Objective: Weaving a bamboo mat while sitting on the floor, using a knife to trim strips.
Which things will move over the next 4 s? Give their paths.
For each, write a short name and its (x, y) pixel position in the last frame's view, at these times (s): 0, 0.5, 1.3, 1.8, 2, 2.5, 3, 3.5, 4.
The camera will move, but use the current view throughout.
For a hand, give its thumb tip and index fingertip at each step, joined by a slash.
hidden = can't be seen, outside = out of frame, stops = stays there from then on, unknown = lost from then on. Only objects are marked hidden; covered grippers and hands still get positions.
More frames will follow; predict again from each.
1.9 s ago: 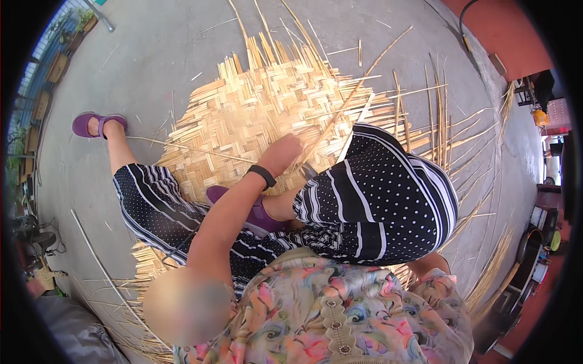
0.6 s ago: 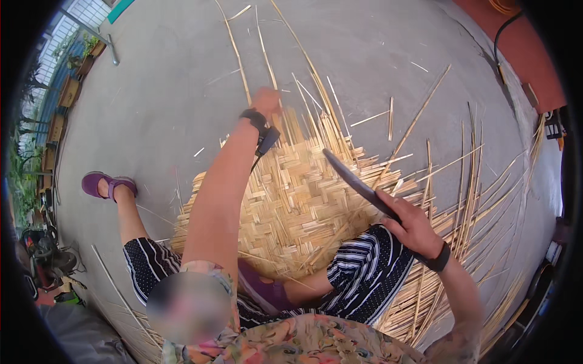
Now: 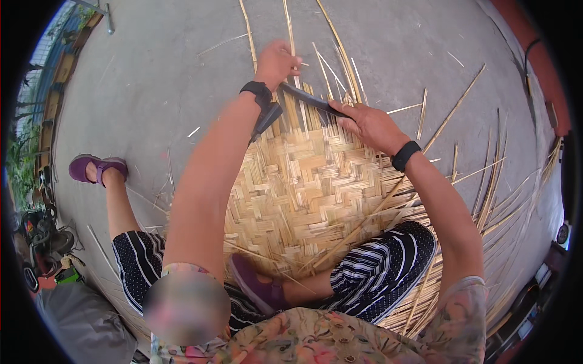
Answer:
dark-bladed knife: (317, 103) (329, 104) (397, 226) (409, 229) (411, 232) (413, 236) (415, 235) (410, 236) (406, 242)
slender pale bamboo strip: (290, 32) (304, 33) (364, 172) stops
left hand: (301, 57)/(296, 56) (329, 129)/(314, 126) (289, 111)/(289, 105) (282, 102)/(273, 100) (281, 102)/(274, 101) (274, 102)/(274, 103) (284, 97)/(282, 98) (288, 100)/(283, 99) (349, 93)/(344, 97)
right hand: (344, 121)/(336, 103) (350, 123)/(345, 106) (409, 262)/(417, 239) (413, 257)/(423, 240) (415, 257)/(426, 241) (412, 258)/(425, 243) (415, 258)/(427, 245) (413, 259)/(425, 246) (410, 260)/(424, 248)

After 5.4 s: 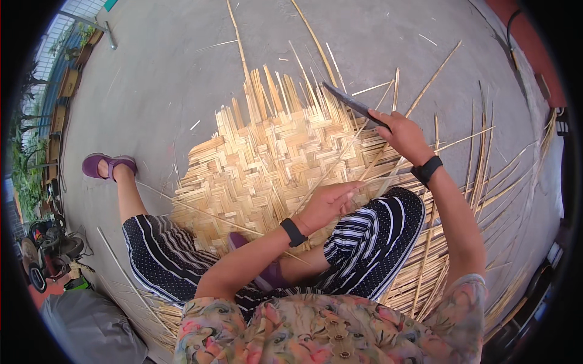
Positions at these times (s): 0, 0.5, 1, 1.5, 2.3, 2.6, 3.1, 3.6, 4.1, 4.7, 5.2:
dark-bladed knife: (355, 106) (334, 169) (318, 152) (314, 143) (308, 146) (309, 146) (314, 148) (319, 180) (310, 176) (296, 178) (300, 173)
short bamboo strip: (378, 179) (328, 216) (321, 232) (258, 106) (283, 94) (286, 94) (302, 117) (293, 138) (292, 131) (294, 119) (291, 118)
left hand: (352, 197)/(361, 193) (317, 224)/(320, 216) (313, 239)/(316, 231) (273, 116)/(275, 107) (286, 93)/(286, 89) (287, 96)/(287, 93) (298, 123)/(303, 114) (299, 128)/(295, 129) (295, 131)/(292, 128) (297, 116)/(294, 115) (293, 114)/(290, 112)
right hand: (381, 132)/(372, 111) (347, 205)/(344, 178) (329, 185)/(329, 166) (319, 179)/(318, 154) (312, 187)/(312, 159) (311, 187)/(311, 159) (317, 187)/(318, 160) (330, 221)/(330, 194) (316, 216)/(317, 192) (286, 218)/(298, 190) (293, 211)/(303, 183)

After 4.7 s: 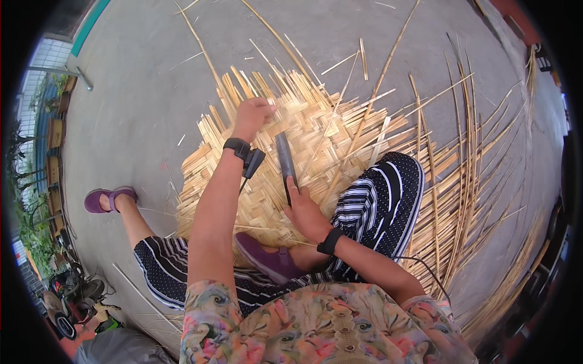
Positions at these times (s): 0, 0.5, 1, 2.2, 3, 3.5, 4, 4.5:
dark-bladed knife: (287, 167) (289, 161) (288, 160) (312, 202) (268, 158) (252, 129) (251, 95) (343, 134)
long bamboo strip with bent tip: (202, 48) (202, 48) (202, 48) (202, 48) (206, 46) (205, 45) (206, 28) (285, 13)
left hand: (274, 107)/(270, 107) (269, 106)/(266, 105) (271, 110)/(269, 110) (260, 102)/(260, 99) (222, 70)/(220, 71) (220, 61)/(219, 57) (223, 44)/(222, 43) (308, 60)/(303, 65)
right hand: (287, 208)/(291, 177) (292, 200)/(294, 170) (291, 198)/(292, 167) (339, 245)/(326, 211) (313, 171)/(290, 159) (289, 141)/(270, 125) (266, 104)/(260, 91) (385, 150)/(365, 137)

